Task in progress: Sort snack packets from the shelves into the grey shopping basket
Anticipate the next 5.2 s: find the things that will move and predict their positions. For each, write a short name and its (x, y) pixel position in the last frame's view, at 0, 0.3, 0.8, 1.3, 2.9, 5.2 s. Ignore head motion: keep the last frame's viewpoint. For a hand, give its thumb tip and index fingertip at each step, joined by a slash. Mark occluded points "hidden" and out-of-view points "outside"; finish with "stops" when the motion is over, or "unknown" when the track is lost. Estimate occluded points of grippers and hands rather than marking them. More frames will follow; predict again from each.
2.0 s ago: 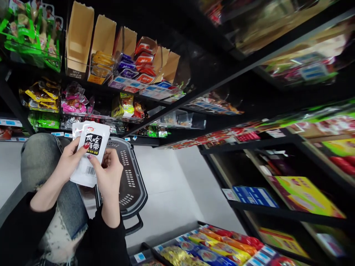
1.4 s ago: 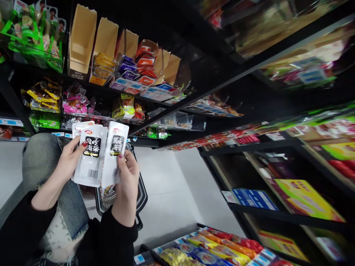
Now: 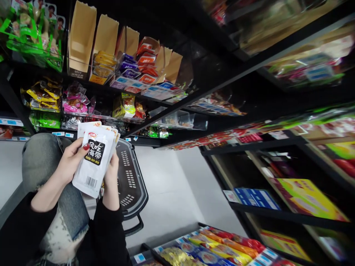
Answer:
stack of white seaweed snack packets: (94, 157) (91, 155) (89, 153) (88, 153) (92, 153) (98, 160)
right hand: (109, 149)/(105, 146) (98, 156)/(103, 156) (130, 157)/(125, 160) (133, 154)/(131, 156) (92, 157)/(96, 147) (109, 147)/(106, 147)

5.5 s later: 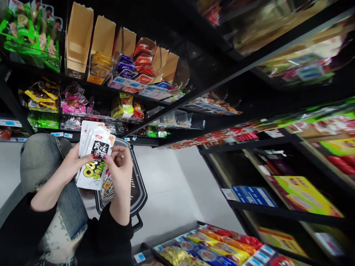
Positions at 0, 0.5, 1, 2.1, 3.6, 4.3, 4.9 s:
left hand: (98, 155)/(95, 144) (94, 147)/(94, 141) (91, 145)/(91, 140) (92, 148)/(93, 139) (91, 144)/(91, 140) (94, 150)/(95, 143) (97, 149)/(95, 144)
right hand: (108, 152)/(114, 151) (120, 152)/(123, 153) (128, 152)/(127, 151) (104, 150)/(97, 145) (119, 155)/(127, 157) unknown

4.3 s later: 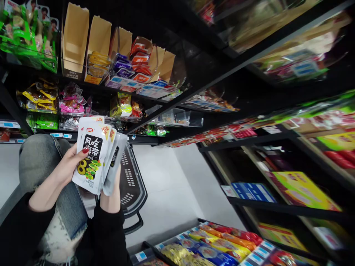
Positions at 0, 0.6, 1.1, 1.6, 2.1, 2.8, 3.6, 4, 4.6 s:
stack of white seaweed snack packets: (93, 154) (90, 154) (86, 151) (87, 151) (87, 151) (86, 150) (90, 153) (94, 160) (88, 155)
left hand: (91, 149)/(92, 142) (94, 148)/(93, 143) (89, 144)/(90, 140) (90, 143)/(90, 139) (90, 143)/(90, 139) (88, 142)/(88, 137) (90, 144)/(92, 140) (95, 149)/(98, 147) (92, 147)/(94, 141)

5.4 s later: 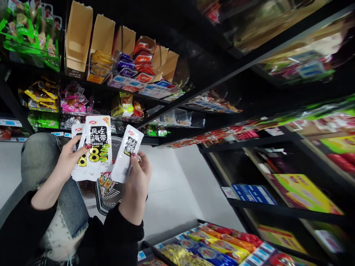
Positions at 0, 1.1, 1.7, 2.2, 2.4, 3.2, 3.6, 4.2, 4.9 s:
stack of white seaweed snack packets: (94, 148) (94, 148) (97, 149) (97, 153) (88, 155) (90, 153) (92, 153) (97, 157) (89, 153)
left hand: (91, 145)/(89, 138) (91, 146)/(89, 139) (92, 146)/(90, 137) (96, 151)/(94, 143) (96, 150)/(94, 144) (93, 147)/(90, 142) (92, 147)/(91, 140) (95, 149)/(95, 142) (90, 149)/(93, 137)
right hand: (133, 154)/(135, 153) (139, 158)/(128, 159) (128, 151)/(127, 152) (118, 150)/(114, 148) (110, 152)/(115, 152) (126, 152)/(130, 154) (126, 152)/(119, 156) (108, 149)/(108, 146) (128, 152)/(127, 150)

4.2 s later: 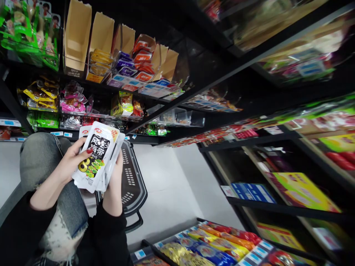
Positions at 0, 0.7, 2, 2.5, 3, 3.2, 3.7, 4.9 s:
stack of white seaweed snack packets: (97, 157) (88, 152) (84, 150) (87, 152) (91, 156) stops
left hand: (94, 149)/(94, 142) (90, 148)/(93, 137) (82, 145)/(84, 134) (86, 148)/(86, 144) (93, 152)/(92, 144) (97, 152)/(92, 142) (92, 144)/(93, 138) (92, 143)/(91, 138)
right hand: (107, 148)/(107, 146) (128, 152)/(127, 150) (131, 155)/(136, 160) (131, 151)/(129, 162) (105, 147)/(105, 150) (107, 151)/(110, 152) (109, 151)/(112, 151) (128, 157)/(131, 158)

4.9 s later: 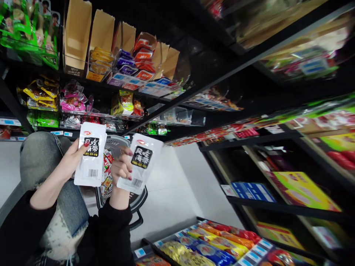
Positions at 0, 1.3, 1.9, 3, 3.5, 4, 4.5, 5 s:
stack of white seaweed snack packets: (90, 154) (93, 158) (92, 154) (85, 152) stops
white seaweed snack packet: hidden hidden hidden (93, 152) (102, 158) (133, 162) (113, 153) (120, 160)
left hand: (93, 142)/(91, 137) (94, 145)/(94, 139) (92, 142)/(93, 137) (88, 143)/(89, 136) (87, 140)/(87, 134) stops
right hand: (128, 156)/(132, 157) (99, 145)/(97, 143) (101, 150)/(103, 142) (91, 153)/(90, 144) (102, 153)/(111, 157) (124, 153)/(119, 155) (123, 150)/(122, 155) (125, 156)/(125, 160)

